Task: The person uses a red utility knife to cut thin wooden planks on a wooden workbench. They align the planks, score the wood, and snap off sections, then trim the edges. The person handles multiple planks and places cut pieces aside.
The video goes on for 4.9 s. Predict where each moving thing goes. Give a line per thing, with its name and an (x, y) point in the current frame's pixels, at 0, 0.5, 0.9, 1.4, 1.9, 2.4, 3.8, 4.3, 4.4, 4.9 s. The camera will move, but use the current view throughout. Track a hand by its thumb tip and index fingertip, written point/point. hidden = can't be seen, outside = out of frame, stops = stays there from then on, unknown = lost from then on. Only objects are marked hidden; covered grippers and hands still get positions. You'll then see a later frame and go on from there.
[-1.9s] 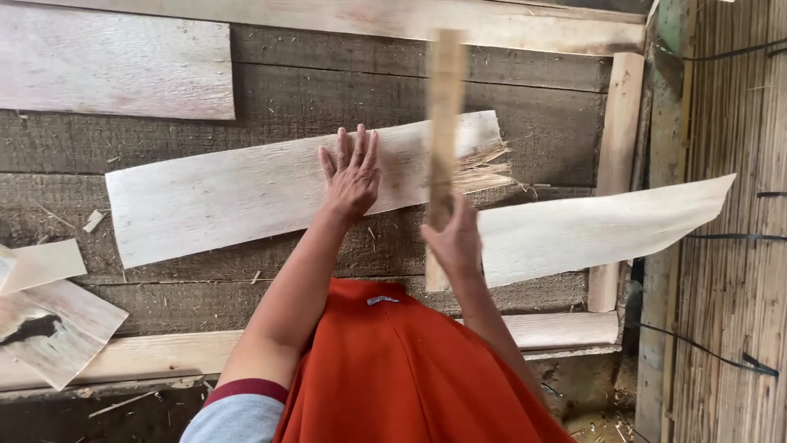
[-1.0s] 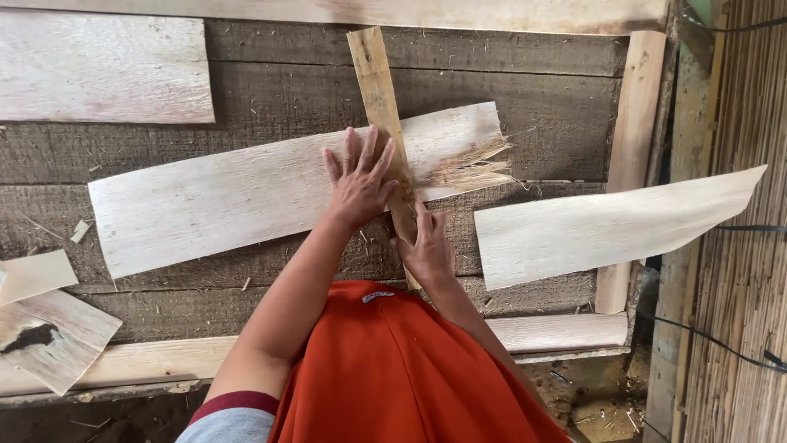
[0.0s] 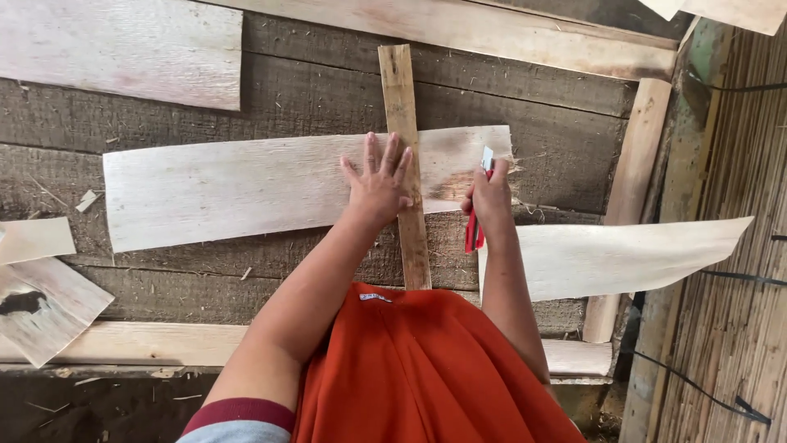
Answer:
red utility knife: (477, 203) (456, 197) (425, 157) (437, 210) (441, 217) (445, 224) (435, 230) (444, 207) (437, 189) (438, 195)
right hand: (480, 172)/(482, 169) (449, 164)/(451, 165) (418, 156)/(424, 157) (410, 149)/(421, 165) (427, 236)/(428, 230) (434, 197)/(441, 197) (430, 229)/(428, 228) (437, 178)/(440, 181) (430, 157)/(433, 159) (413, 145)/(420, 152)

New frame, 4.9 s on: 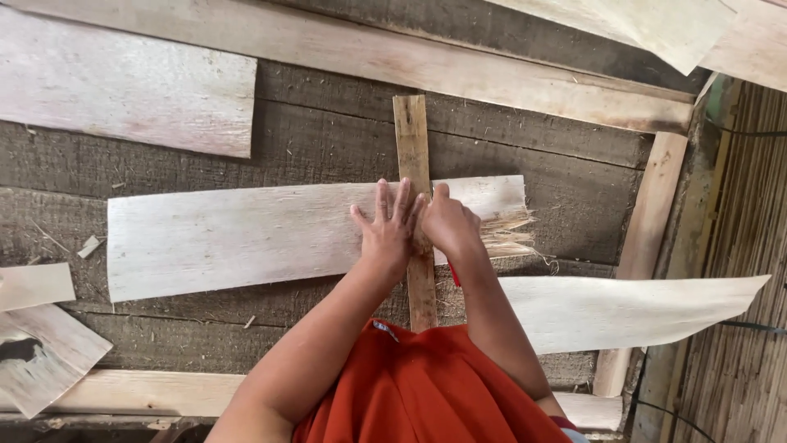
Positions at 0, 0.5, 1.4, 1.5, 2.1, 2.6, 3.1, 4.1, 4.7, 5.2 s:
wooden straightedge stick: (417, 213) (419, 220) (418, 214) (420, 214) (419, 224) (426, 229) (497, 231) (500, 222) stops
red utility knife: (449, 252) (455, 317) (448, 256) (450, 268) (462, 232) (440, 259) (461, 259) (306, 228) (337, 279) (396, 256)
long pale veneer sheet: (311, 233) (311, 233) (311, 233) (311, 233) (260, 240) (260, 242) (312, 228) (328, 229) stops
small splintered veneer piece: hidden hidden hidden hidden (488, 221) (546, 217) stops
left hand: (417, 253)/(419, 201) (418, 250)/(423, 199) (417, 252)/(422, 202) (416, 249)/(424, 201) (412, 255)/(412, 206) (339, 235)/(327, 191) (348, 202)/(338, 190) (301, 248)/(268, 197) (299, 248)/(259, 195) (337, 249)/(333, 199)
right hand: (424, 202)/(430, 206) (439, 284)/(442, 283) (421, 203)/(432, 209) (424, 219)/(434, 215) (440, 241)/(457, 226) (417, 280)/(446, 241) (443, 260)/(463, 246) (297, 228)/(308, 224) (337, 290)/(339, 282) (387, 262)/(398, 253)

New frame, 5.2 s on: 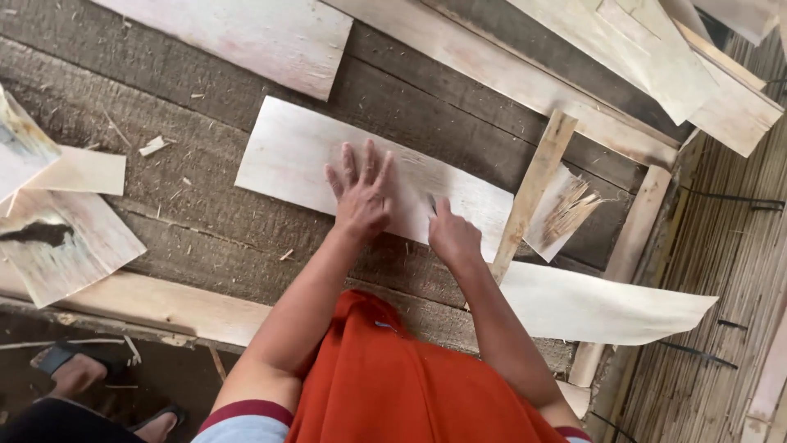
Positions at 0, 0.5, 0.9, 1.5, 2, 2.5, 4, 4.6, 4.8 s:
wooden straightedge stick: (530, 197) (530, 197) (530, 197) (530, 197) (530, 197) (530, 197) (530, 197) (530, 197) (522, 219)
red utility knife: (438, 214) (420, 202) (450, 259) (461, 196) (483, 263) (492, 285) (483, 270) (486, 289) (515, 277)
left hand: (383, 200)/(391, 153) (403, 204)/(391, 156) (402, 201)/(391, 154) (439, 218)/(438, 171) (444, 217)/(438, 171) (446, 219)/(442, 173) (454, 239)/(462, 195) (452, 239)/(461, 199) (443, 227)/(455, 190)
right hand: (431, 217)/(438, 213) (421, 208)/(419, 204) (449, 274)/(446, 272) (464, 201)/(463, 196) (486, 276)/(480, 270) (487, 287)/(486, 286) (481, 274)/(481, 277) (482, 288)/(482, 288) (491, 274)/(513, 278)

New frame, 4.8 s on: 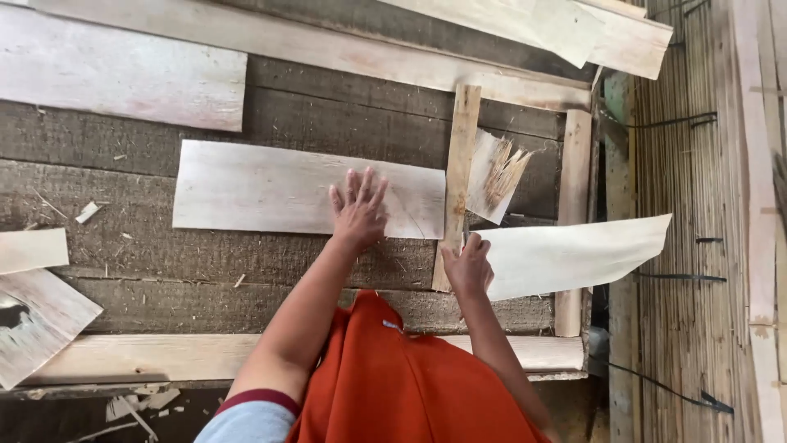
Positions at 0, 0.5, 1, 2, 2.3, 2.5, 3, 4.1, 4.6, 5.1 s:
wooden straightedge stick: (456, 188) (395, 196) (213, 258) stops
red utility knife: (466, 244) (451, 266) (393, 173) (471, 145) (489, 157) (534, 178) (438, 221) (449, 184) (428, 152) (369, 87)
long pale veneer sheet: (310, 191) (309, 195) (315, 189) (348, 183) (345, 192) (347, 170) (368, 151) (376, 120) (370, 112) (376, 110)
small splintered veneer piece: (497, 176) (497, 176) (497, 176) (499, 169) (512, 184) (509, 213) (517, 208) stops
left hand: (386, 215)/(387, 179) (313, 176)/(310, 145) (356, 232)/(350, 246) (373, 180)/(371, 149) (372, 172)/(366, 162) (360, 145)/(358, 143) (380, 118)/(382, 103) (356, 152)/(355, 110) (359, 150)/(352, 110) (363, 147)/(347, 107)
right hand: (443, 248)/(465, 245) (427, 262)/(435, 251) (380, 182)/(394, 156) (458, 150)/(467, 149) (471, 173)/(493, 158) (521, 176)/(534, 174) (456, 185)/(454, 185) (463, 158)/(463, 166) (420, 135)/(424, 130) (354, 89)/(362, 68)

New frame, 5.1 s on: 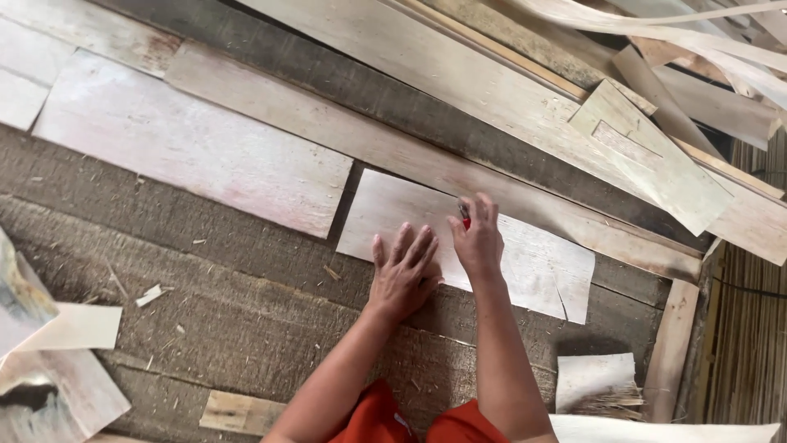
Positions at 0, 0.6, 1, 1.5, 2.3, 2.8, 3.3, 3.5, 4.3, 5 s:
red utility knife: (466, 221) (471, 199) (466, 197) (461, 197) (459, 199) (452, 203) (471, 251) (506, 244) (514, 256) (449, 223)
left hand: (443, 283)/(439, 240) (437, 281)/(437, 234) (433, 278)/(436, 235) (436, 275)/(433, 237) (435, 276)/(432, 236) (418, 233)/(420, 200) (432, 232)/(425, 195) (432, 232)/(426, 194) (425, 226)/(425, 195) (394, 221)/(407, 193)
right hand: (449, 220)/(463, 201) (448, 204)/(457, 198) (447, 201)/(454, 195) (442, 204)/(449, 196) (441, 202)/(448, 194) (438, 205)/(448, 197) (458, 238)/(468, 224) (494, 235)/(506, 225) (498, 235)/(515, 226) (441, 220)/(447, 223)

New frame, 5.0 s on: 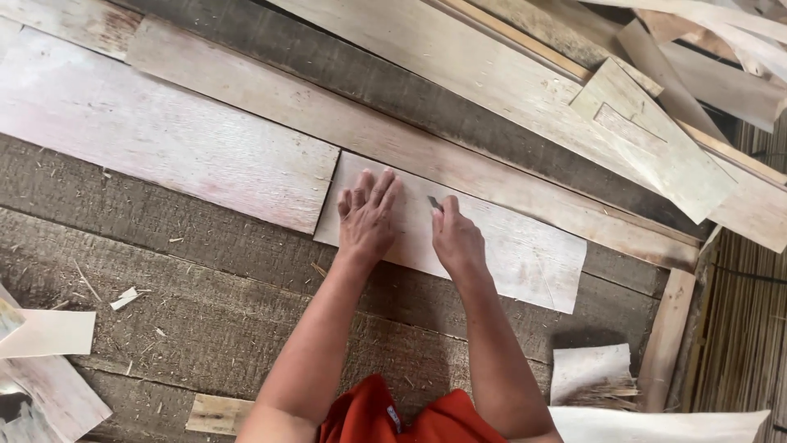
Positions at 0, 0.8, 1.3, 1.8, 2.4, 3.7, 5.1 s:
red utility knife: (443, 215) (425, 232) (469, 313) (474, 236) (456, 227) hidden hidden
left hand: (385, 213)/(399, 182) (388, 210)/(389, 172) (387, 209)/(389, 172) (390, 218)/(405, 180) (429, 227)/(428, 192) (426, 227)/(428, 188) (434, 222)/(432, 185)
right hand: (434, 213)/(440, 214) (427, 242)/(425, 239) (464, 325)/(468, 327) (463, 248)/(474, 227) (434, 219)/(441, 205) (466, 250)/(480, 230) (472, 249)/(491, 228)

